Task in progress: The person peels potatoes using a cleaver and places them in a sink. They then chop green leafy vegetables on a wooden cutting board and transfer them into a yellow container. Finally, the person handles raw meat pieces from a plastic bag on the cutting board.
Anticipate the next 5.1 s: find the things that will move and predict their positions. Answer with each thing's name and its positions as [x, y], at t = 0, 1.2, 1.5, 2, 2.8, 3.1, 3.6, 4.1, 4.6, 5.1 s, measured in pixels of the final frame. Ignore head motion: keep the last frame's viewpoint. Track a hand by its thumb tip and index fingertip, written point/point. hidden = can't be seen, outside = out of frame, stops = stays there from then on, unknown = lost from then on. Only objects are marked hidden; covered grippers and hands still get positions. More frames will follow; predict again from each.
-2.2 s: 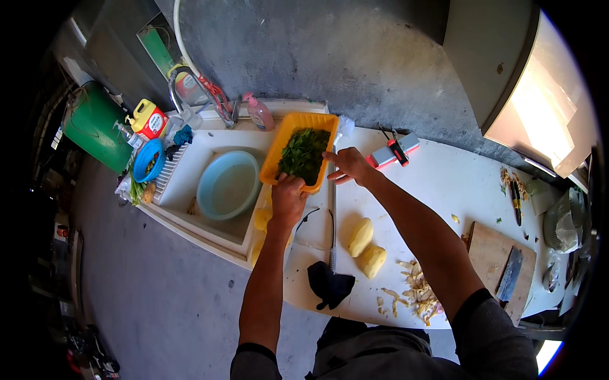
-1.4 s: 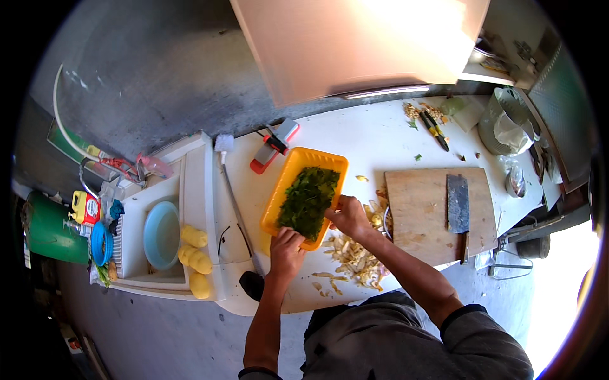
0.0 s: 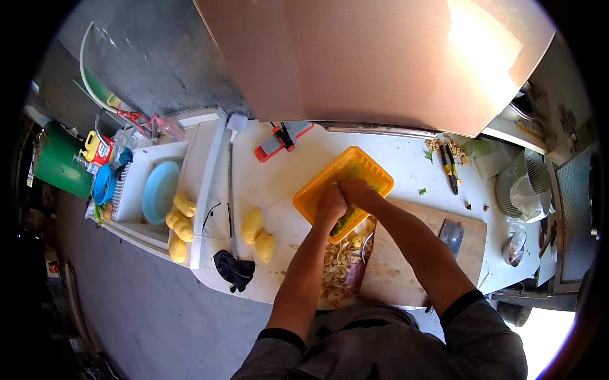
bunch of green leafy vegetables: [344, 204] [349, 203] [345, 200] [343, 202] [338, 203] [333, 196] [322, 192] [320, 191] [341, 188] [347, 194]
left hand: [341, 200]/[339, 192] [344, 206]/[340, 196] [344, 215]/[333, 193] [342, 213]/[334, 193] [350, 193]/[344, 180] [334, 190]/[329, 182] [324, 189]/[319, 178] [322, 183]/[317, 174] [345, 181]/[336, 168] [359, 191]/[352, 179]
right hand: [344, 194]/[342, 192] [355, 203]/[349, 194] [357, 213]/[341, 185] [345, 212]/[336, 189] [350, 176]/[336, 183] [359, 170]/[354, 175] [340, 206]/[347, 194] [336, 226]/[338, 217] [359, 165]/[346, 174] [358, 180]/[346, 180]

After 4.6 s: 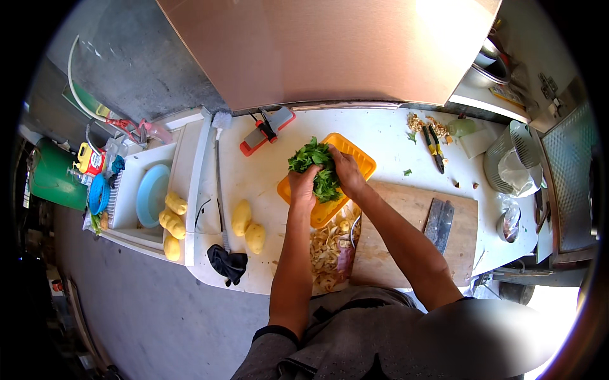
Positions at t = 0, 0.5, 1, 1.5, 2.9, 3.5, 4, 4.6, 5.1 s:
bunch of green leafy vegetables: [316, 170] [322, 175] [313, 178] [316, 161] [309, 161] [298, 173] [279, 180] [275, 181] [275, 185]
left hand: [319, 163]/[311, 152] [333, 171]/[325, 160] [323, 166]/[309, 160] [324, 153]/[320, 146] [319, 148]/[308, 140] [310, 160]/[292, 149] [284, 169]/[272, 161] [278, 171]/[271, 166] [277, 175]/[271, 170]
right hand: [331, 147]/[320, 156] [332, 162]/[321, 162] [323, 165]/[320, 155] [333, 142]/[317, 157] [325, 139]/[315, 139] [321, 138]/[307, 146] [309, 210]/[313, 198] [330, 166]/[328, 162] [309, 181]/[309, 177]

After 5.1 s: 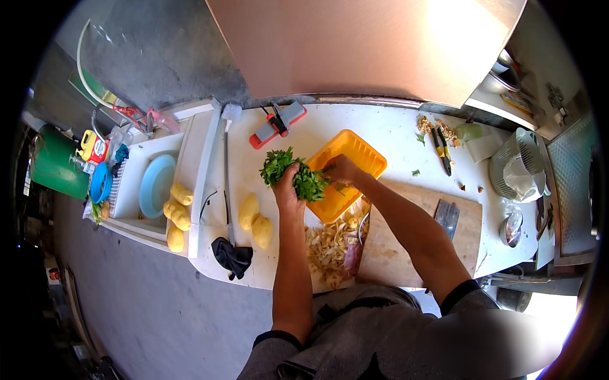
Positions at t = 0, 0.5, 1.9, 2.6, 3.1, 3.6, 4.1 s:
bunch of green leafy vegetables: [293, 175] [309, 168] [322, 169] [296, 172] [285, 177] [288, 180] [312, 176]
left hand: [296, 165]/[290, 160] [310, 156]/[307, 149] [326, 154]/[322, 141] [303, 160]/[296, 150] [286, 164]/[284, 162] [290, 166]/[288, 163] [317, 161]/[313, 153]
right hand: [324, 174]/[324, 170] [317, 144]/[317, 150] [333, 141]/[329, 136] [345, 169]/[345, 157] [321, 201]/[320, 185] [322, 163]/[314, 159] [330, 159]/[322, 150]

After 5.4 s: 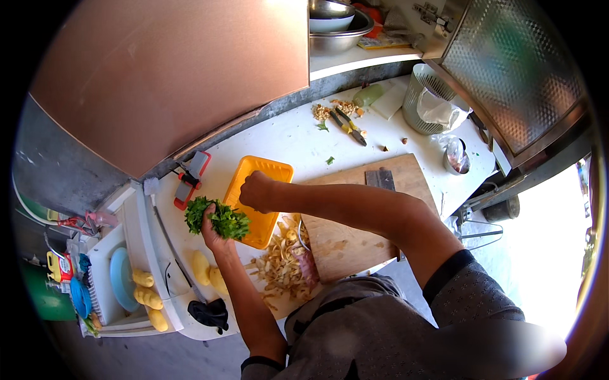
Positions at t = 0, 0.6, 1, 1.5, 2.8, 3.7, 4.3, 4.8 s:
yellow plastic container: [257, 200] [257, 202] [254, 205] [287, 217] outside outside outside [499, 353]
bunch of green leafy vegetables: [217, 218] [200, 221] [183, 227] [186, 241] [524, 329] [537, 326] [533, 307] [523, 307]
left hand: [211, 205]/[211, 204] [195, 207]/[194, 208] [177, 214]/[177, 212] [173, 228]/[179, 220] [533, 322]/[533, 320] [544, 321]/[545, 315] [538, 301]/[538, 297] [531, 299]/[529, 294]
right hand: [260, 203]/[259, 200] [262, 212]/[269, 218] [264, 218]/[262, 215] [309, 234]/[305, 231] outside outside outside [489, 361]/[487, 360]

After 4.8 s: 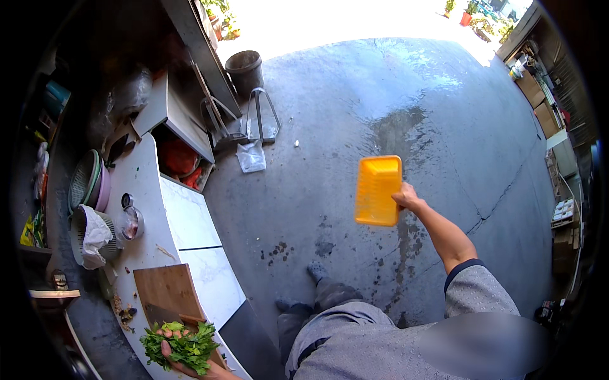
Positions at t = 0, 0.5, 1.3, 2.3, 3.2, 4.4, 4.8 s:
yellow plastic container: [379, 191] [211, 274] [182, 369] [156, 366] stops
bunch of green leafy vegetables: [180, 346] outside outside outside outside [162, 363] [156, 360]
cleaver with wooden handle: [171, 316] [171, 316] [171, 316] [180, 325] [150, 293] [166, 340] [170, 338]
left hand: [163, 341]/[163, 332] outside outside outside outside [161, 352]/[153, 359] [159, 354]/[152, 360]
right hand: [394, 199]/[393, 196] [195, 320]/[195, 313] outside [171, 354]/[163, 344] [141, 324]/[143, 321] [145, 350]/[144, 349] [149, 346]/[148, 345]

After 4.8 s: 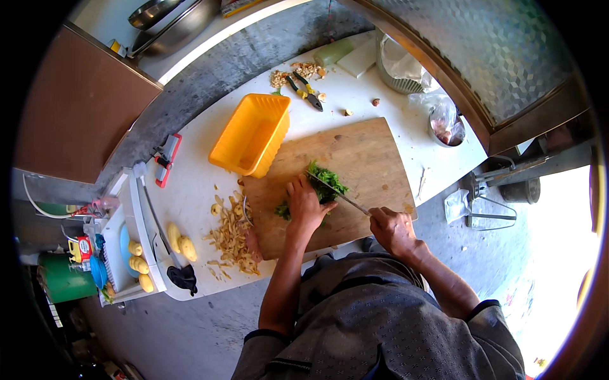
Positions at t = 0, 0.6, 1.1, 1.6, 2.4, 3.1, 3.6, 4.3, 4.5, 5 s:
bunch of green leafy vegetables: [312, 192] [312, 187] [310, 184] [312, 191] [295, 204] [303, 195] stops
cleaver with wooden handle: [338, 194] [331, 186] [336, 155] [377, 152] [376, 155] [376, 155] [376, 155] [376, 153] [378, 156] [336, 176]
left hand: [332, 203]/[307, 181] [315, 196]/[312, 182] [321, 197]/[307, 178] [320, 207]/[304, 184] [305, 209]/[286, 194] [321, 197]/[300, 181] [328, 203]/[311, 176] [324, 202]/[309, 170] [323, 201]/[305, 179] [321, 201]/[309, 189]
right hand: [375, 219]/[374, 215] [369, 210]/[371, 208] [364, 181]/[370, 182] [393, 175]/[406, 170] [320, 194]/[309, 187] [329, 197]/[332, 197] [338, 203]/[335, 205] [402, 183]/[404, 167] [400, 185]/[402, 176] [364, 219]/[368, 211]

